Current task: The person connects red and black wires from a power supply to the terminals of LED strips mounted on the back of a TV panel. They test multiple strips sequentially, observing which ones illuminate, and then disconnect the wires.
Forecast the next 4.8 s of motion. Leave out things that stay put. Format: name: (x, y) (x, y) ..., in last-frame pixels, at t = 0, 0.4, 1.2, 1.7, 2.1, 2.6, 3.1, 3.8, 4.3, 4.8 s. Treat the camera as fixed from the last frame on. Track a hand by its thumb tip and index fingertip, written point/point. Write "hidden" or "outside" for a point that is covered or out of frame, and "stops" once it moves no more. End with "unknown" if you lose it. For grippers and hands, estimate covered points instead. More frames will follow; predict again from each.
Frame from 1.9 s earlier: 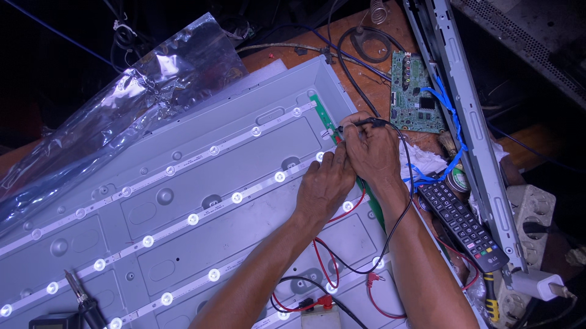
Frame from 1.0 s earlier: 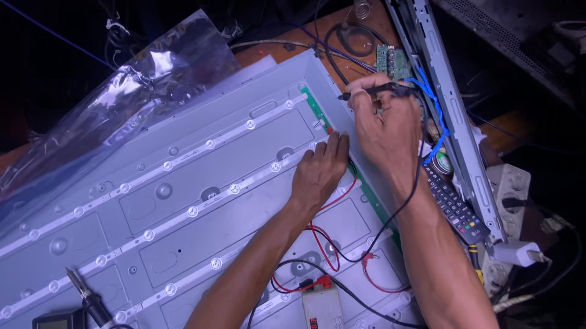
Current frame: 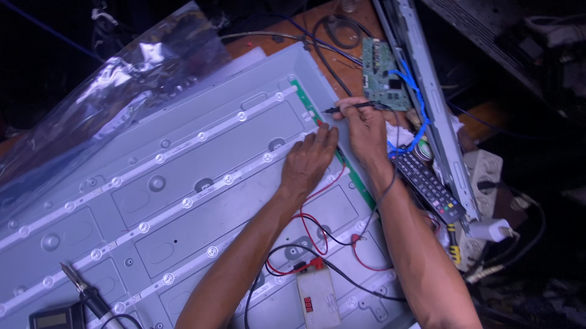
red test probe with lead: (320, 124) (322, 174) outside (282, 319) outside outside outside (381, 309) outside outside
black test probe with lead: (353, 107) (396, 108) (441, 230) (303, 249) (425, 318) (390, 283) (300, 321) outside outside outside
left hand: (324, 140)/(335, 129) (324, 142)/(332, 132) outside outside outside outside outside/(285, 328) outside/(404, 319) (338, 328)/(344, 323) outside
right hand: (345, 104)/(336, 102) (415, 113)/(403, 100) (456, 236)/(460, 223) (324, 249)/(305, 236) (409, 310)/(395, 283) (371, 287)/(376, 302) outside/(307, 308) (403, 258)/(409, 234) (372, 313)/(347, 268) outside

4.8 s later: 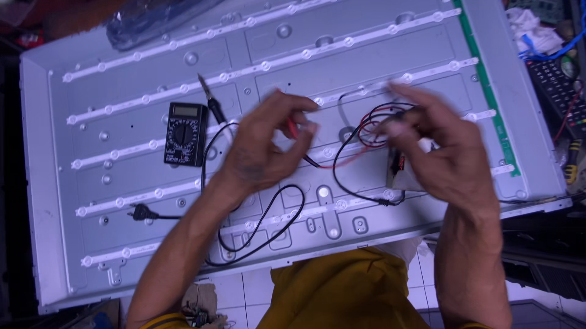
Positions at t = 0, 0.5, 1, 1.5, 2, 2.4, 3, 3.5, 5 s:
red test probe with lead: (293, 130) (199, 136) (222, 156) (228, 145) (214, 136) (220, 135) (213, 136) (221, 143) (299, 108)
black test probe with lead: (398, 119) (448, 95) (316, 146) (290, 145) (280, 132) (275, 128) (274, 120) (301, 108) (360, 131)
silver cutter blade: (253, 172) (253, 172) (253, 172) (253, 172) (248, 172) (245, 175) (250, 168) hidden (337, 77)
left hand: (314, 128)/(316, 112) (220, 129)/(220, 114) (237, 167)/(228, 137) (237, 163)/(244, 148) (229, 159)/(223, 134) (232, 163)/(225, 129) (222, 170)/(219, 128) (237, 157)/(230, 128) (297, 134)/(309, 113)
right hand: (388, 129)/(391, 86) (469, 111)/(460, 92) (311, 175)/(310, 168) (266, 174)/(268, 167) (263, 170)/(256, 156) (255, 169)/(253, 156) (261, 160)/(255, 153) (291, 142)/(285, 135) (370, 158)/(361, 133)

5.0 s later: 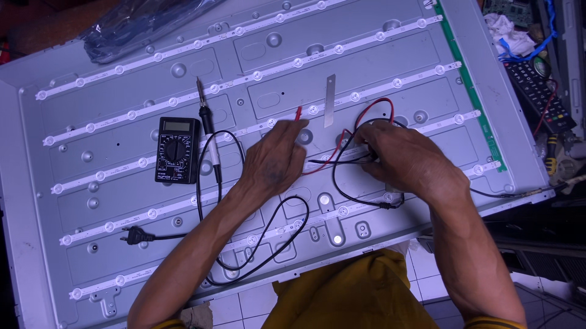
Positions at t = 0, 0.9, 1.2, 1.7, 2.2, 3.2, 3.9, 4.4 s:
red test probe with lead: (298, 119) (337, 84) (337, 76) (332, 52) (283, 150) (258, 172) (320, 188) (307, 184)
black test probe with lead: (359, 139) (395, 120) (408, 125) (417, 129) (400, 120) (415, 77) (567, 125) (526, 118)
left hand: (297, 145)/(307, 123) (332, 113)/(344, 83) (331, 113)/(345, 78) (322, 88)/(341, 51) (293, 156)/(295, 135) (265, 169)/(274, 159) (324, 188)/(335, 174) (312, 185)/(310, 171)
right hand: (371, 165)/(360, 140) (384, 146)/(369, 134) (395, 148)/(380, 134) (410, 149)/(389, 136) (404, 120)/(389, 106) (411, 89)/(413, 73) (574, 120)/(555, 110) (522, 115)/(494, 118)

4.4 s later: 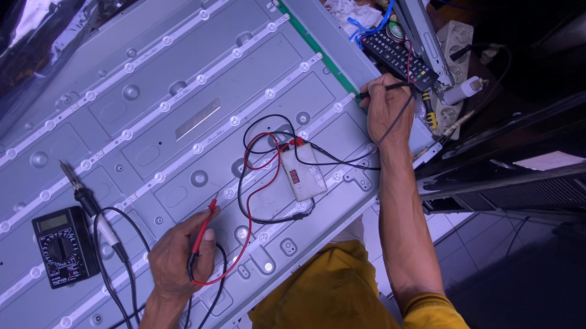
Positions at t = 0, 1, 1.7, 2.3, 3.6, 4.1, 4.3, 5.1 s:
red test probe with lead: (201, 232) (207, 238) (328, 119) (338, 91) stops
left hand: (207, 231)/(202, 217) (209, 232)/(220, 219) (330, 121)/(341, 103) (343, 93)/(351, 83) (340, 91)/(346, 86) stops
right hand: (379, 87)/(362, 96) (370, 89)/(356, 95) stops

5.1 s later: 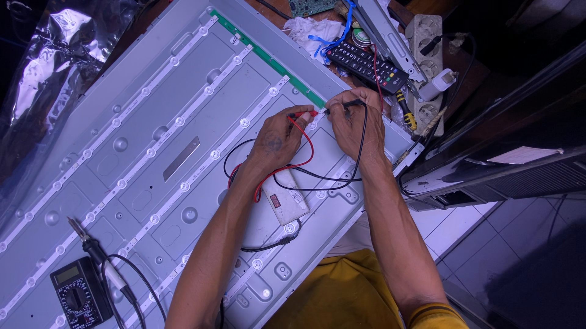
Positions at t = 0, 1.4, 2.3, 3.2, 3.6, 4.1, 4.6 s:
red test probe with lead: (303, 115) (297, 110) (298, 109) (298, 109) (298, 110) (299, 109) (293, 107)
black test probe with lead: (345, 106) (347, 106) (354, 102) (338, 119) (333, 121) (334, 121) (329, 123)
left hand: (305, 113)/(312, 107) (302, 110)/(313, 108) (302, 109)/(313, 108) (302, 109)/(312, 109) (301, 109)/(312, 109) (302, 109)/(312, 109) (303, 105)/(308, 95)
right hand: (336, 107)/(330, 110) (336, 106)/(331, 109) (350, 96)/(337, 104) (325, 121)/(323, 121) (322, 124)/(319, 122) (321, 124)/(318, 123) (312, 129)/(311, 101)

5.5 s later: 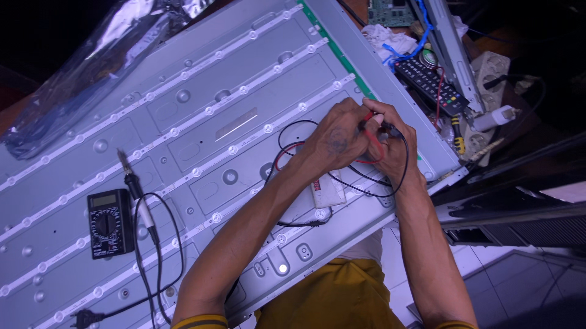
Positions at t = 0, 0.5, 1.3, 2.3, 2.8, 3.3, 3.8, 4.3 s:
red test probe with lead: (367, 120) (370, 123) (481, 112) (334, 174) (434, 168) (432, 164) (426, 163) (419, 157)
black test probe with lead: (386, 129) (382, 129) (182, 94) (300, 238) (396, 222) (396, 223) (382, 226) (343, 257)
left hand: (374, 125)/(371, 125) (377, 144)/(372, 121) (191, 84)/(191, 65) (303, 238)/(313, 228) (393, 215)/(418, 208) (391, 218)/(412, 210) (379, 222)/(395, 216) (343, 257)/(351, 234)
right hand: (370, 119)/(365, 100) (359, 123)/(364, 107) (490, 111)/(469, 105) (324, 166)/(317, 152) (428, 159)/(418, 158) (428, 155)/(416, 158) (422, 153)/(413, 160) (413, 153)/(413, 156)

